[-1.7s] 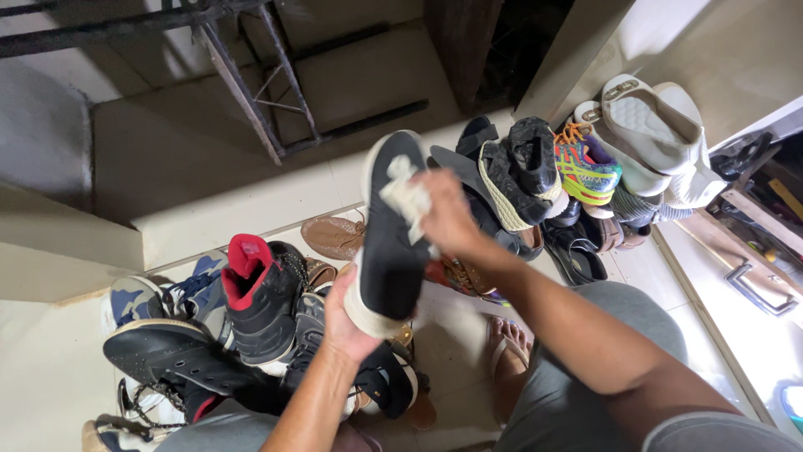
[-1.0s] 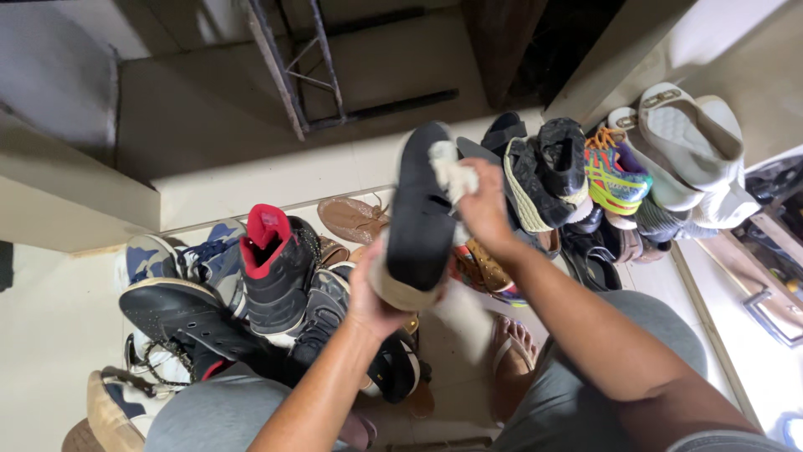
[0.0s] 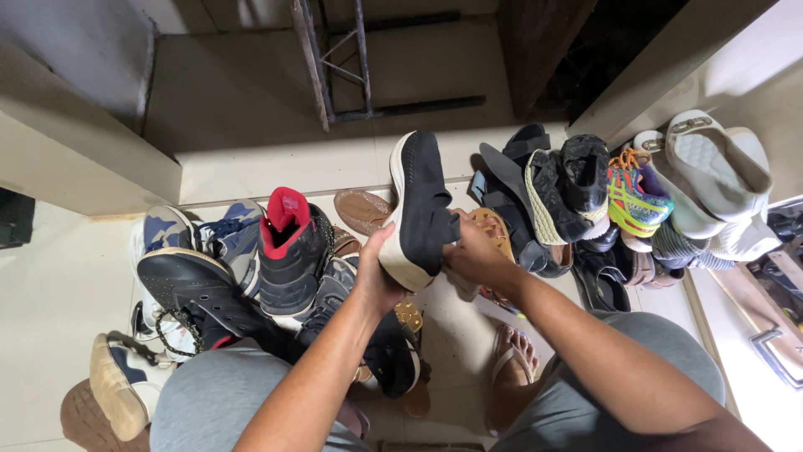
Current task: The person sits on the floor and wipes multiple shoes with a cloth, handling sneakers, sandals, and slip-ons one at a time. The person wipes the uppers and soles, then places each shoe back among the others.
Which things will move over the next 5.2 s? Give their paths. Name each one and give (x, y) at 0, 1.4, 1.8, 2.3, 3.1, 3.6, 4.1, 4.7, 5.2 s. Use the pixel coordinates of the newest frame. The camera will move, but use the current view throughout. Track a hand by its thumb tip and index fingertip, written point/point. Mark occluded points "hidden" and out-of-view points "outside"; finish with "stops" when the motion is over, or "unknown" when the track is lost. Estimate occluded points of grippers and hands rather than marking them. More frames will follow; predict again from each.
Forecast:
black slip-on shoe with white sole: (419, 208) (434, 203) (402, 211) (427, 213) (472, 237) (463, 253) (458, 274) (476, 252) (418, 212)
off-white wiping cloth: (459, 270) (419, 245) (394, 252) (478, 183) (533, 148) (484, 174) (451, 226) (538, 182) (459, 286)
left hand: (389, 225)/(422, 224) (417, 241)/(436, 242) (368, 225)/(393, 232) (384, 226)/(433, 228) (422, 250)/(456, 255) (430, 248)/(462, 255) (443, 270)/(447, 276) (441, 275)/(456, 278) (402, 227)/(413, 232)
right hand: (445, 249)/(439, 219) (418, 259)/(422, 233) (412, 289)/(396, 274) (495, 204)/(486, 178) (533, 166)/(538, 141) (496, 197)/(491, 169) (465, 229)/(463, 209) (538, 182)/(542, 171) (476, 280)/(466, 265)

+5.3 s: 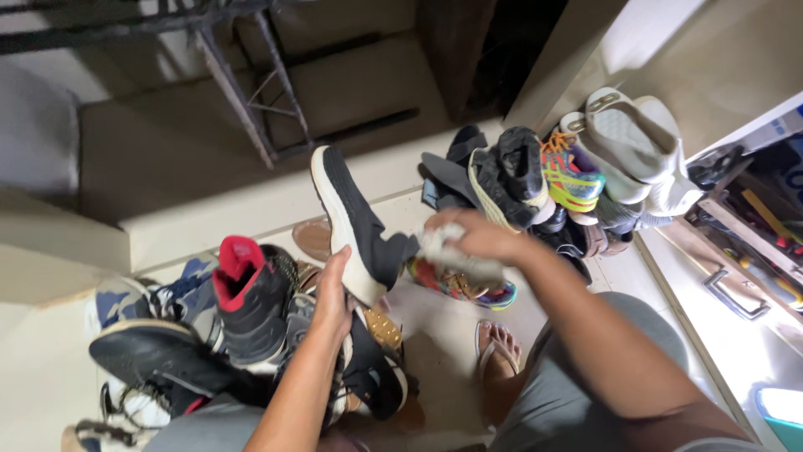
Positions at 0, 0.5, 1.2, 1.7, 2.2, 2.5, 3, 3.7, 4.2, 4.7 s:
black slip-on shoe with white sole: (356, 229) (358, 234) (433, 248) (410, 241) (397, 249) stops
off-white wiping cloth: (449, 251) (419, 280) (471, 292) (450, 295) (389, 280) (385, 272) (390, 223) (358, 254) (428, 155) (434, 138)
brown lace-up shoe: (315, 240) (315, 240) (315, 240) (315, 240) (315, 240) (309, 236) (253, 235) (270, 259) (362, 317) (352, 312)
left hand: (347, 250)/(358, 257) (361, 262)/(379, 259) (350, 247)/(348, 241) (324, 258)/(319, 250) (324, 269)/(316, 261) (325, 271)/(319, 261) (318, 248)/(334, 247) (377, 259)/(370, 247) (433, 324)/(438, 292) (418, 335)/(429, 306)
right hand: (448, 250)/(433, 232) (417, 275)/(410, 267) (469, 277)/(469, 265) (439, 268)/(443, 253) (376, 281)/(375, 248) (375, 253)/(378, 243) (382, 197)/(380, 190) (381, 256)/(375, 228) (432, 153)/(439, 140) (440, 151)/(443, 132)

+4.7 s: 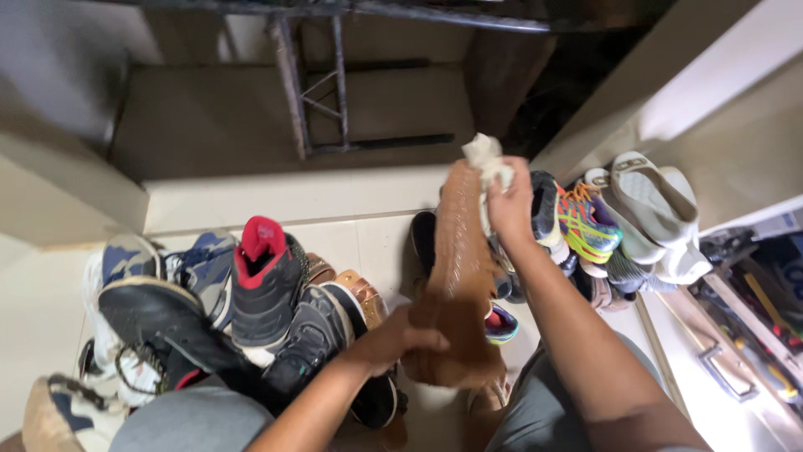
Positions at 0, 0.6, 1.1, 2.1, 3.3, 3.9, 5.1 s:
off-white wiping cloth: (488, 163) (460, 212) (430, 274) (395, 263) (471, 200) (460, 246) (427, 236)
brown lace-up shoe: (458, 279) (425, 244) (378, 236) (383, 243) (395, 248) (411, 265) (399, 268)
left hand: (440, 341)/(453, 318) (409, 290)/(430, 279) (375, 257)/(398, 259) (372, 259)/(424, 277) (356, 260)/(405, 259) (388, 278)/(400, 281) (363, 247)/(417, 242)
right hand: (491, 177)/(498, 160) (452, 217)/(456, 196) (419, 260)/(412, 242) (409, 269)/(404, 255) (475, 214)/(470, 190) (456, 247)/(460, 238) (427, 240)/(427, 217)

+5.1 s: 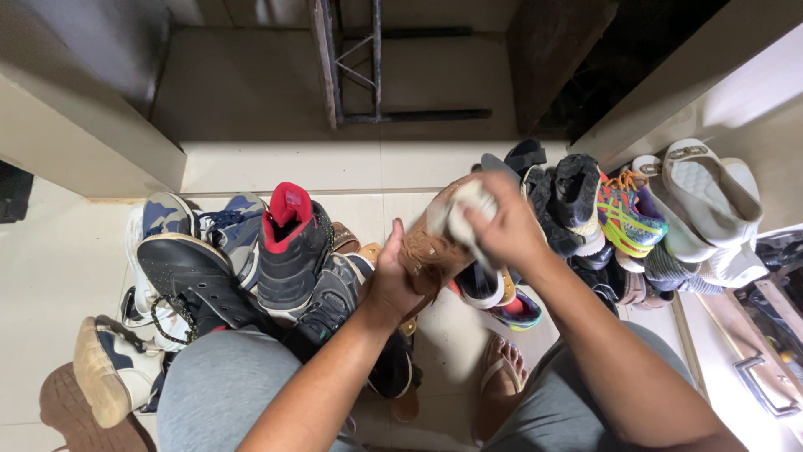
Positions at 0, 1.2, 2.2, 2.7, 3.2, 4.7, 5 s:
off-white wiping cloth: (462, 211) (518, 156) (425, 194) (411, 223) (428, 219) (378, 255) (470, 205)
brown lace-up shoe: (435, 241) (411, 231) (464, 175) (441, 134) (412, 123) (240, 146) (153, 183)
left hand: (396, 218)/(451, 217) (447, 253)/(451, 271) (418, 249)/(427, 252) (378, 193)/(404, 191) (392, 182)/(421, 172) (445, 278)/(445, 254) (441, 251)/(451, 238)
right hand: (462, 215)/(463, 192) (521, 174)/(522, 148) (435, 227)/(426, 192) (415, 263)/(413, 229) (429, 258)/(437, 228) (404, 270)/(391, 255) (495, 221)/(483, 201)

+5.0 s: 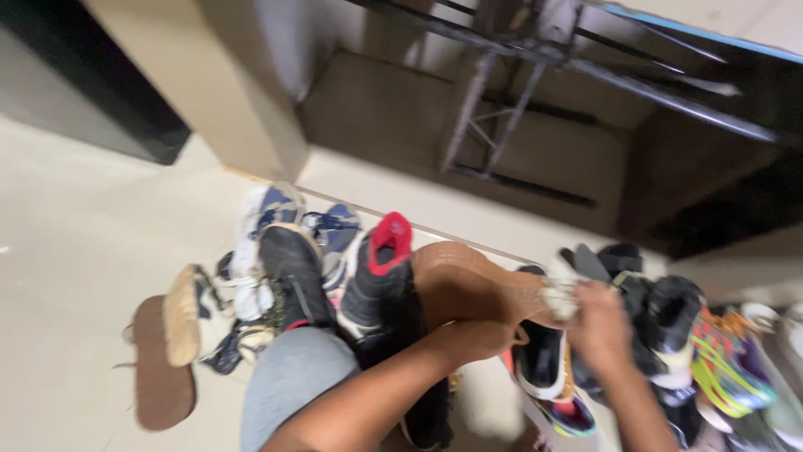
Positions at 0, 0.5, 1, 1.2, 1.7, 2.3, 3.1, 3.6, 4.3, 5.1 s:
off-white wiping cloth: (560, 296) (530, 291) (557, 264) (549, 284) (531, 334) (617, 359) (455, 395) (602, 300) (606, 277) (533, 323)
brown lace-up shoe: (483, 289) (499, 296) (689, 265) (613, 240) (700, 294) (580, 321) (656, 353) stops
black slip-on shoe with white sole: (428, 417) (428, 417) (428, 417) (428, 417) (428, 417) (428, 417) (427, 393) (509, 299) (555, 301) (527, 267)
left hand: (514, 328)/(527, 319) (525, 277)/(537, 279) (502, 267)/(535, 272) (483, 240)/(517, 240) (517, 302)/(519, 298) (481, 268)/(493, 265) (467, 264)/(477, 259) (482, 260)/(479, 241) (473, 249)/(493, 257) (522, 317)/(514, 339)
right hand: (582, 323)/(575, 298) (519, 334)/(523, 296) (536, 301)/(559, 274) (449, 366)/(454, 341) (513, 349)/(535, 299) (601, 340)/(613, 327) (437, 372)/(443, 366) (555, 320)/(540, 304) (603, 318)/(597, 294) (539, 299)/(535, 319)

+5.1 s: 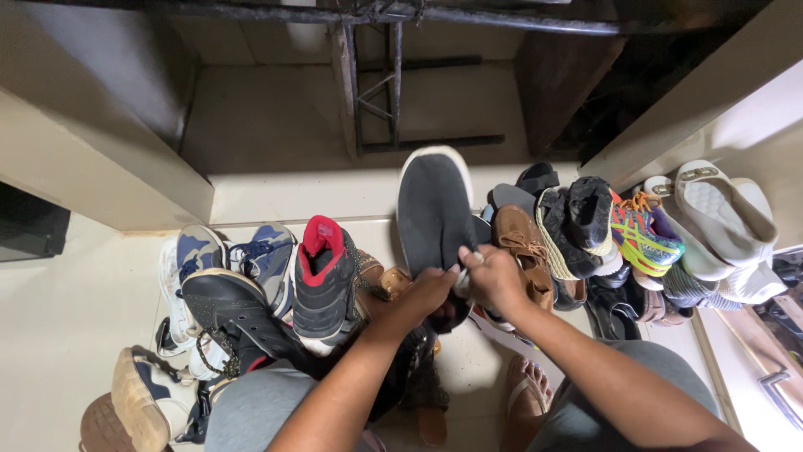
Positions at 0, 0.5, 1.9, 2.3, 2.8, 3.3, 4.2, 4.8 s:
off-white wiping cloth: (465, 274) (441, 295) (510, 281) (505, 282) (439, 275) (428, 245) (431, 249) (418, 244)
black slip-on shoe with white sole: (435, 226) (448, 224) (486, 255) (475, 230) (426, 245) (454, 252) (422, 264) (440, 258)
left hand: (457, 271)/(459, 294) (417, 252)/(421, 258) (440, 285)/(439, 266) (414, 246)/(463, 253) (379, 237)/(424, 228) (390, 251)/(443, 241) (445, 280)/(454, 275) (457, 274)/(466, 266)
right hand: (462, 250)/(466, 269) (449, 266)/(455, 277) (442, 285)/(449, 278) (441, 281)/(444, 277) (443, 262)/(441, 261) (444, 272)/(438, 245) (442, 260)/(436, 241) (438, 263)/(430, 251)

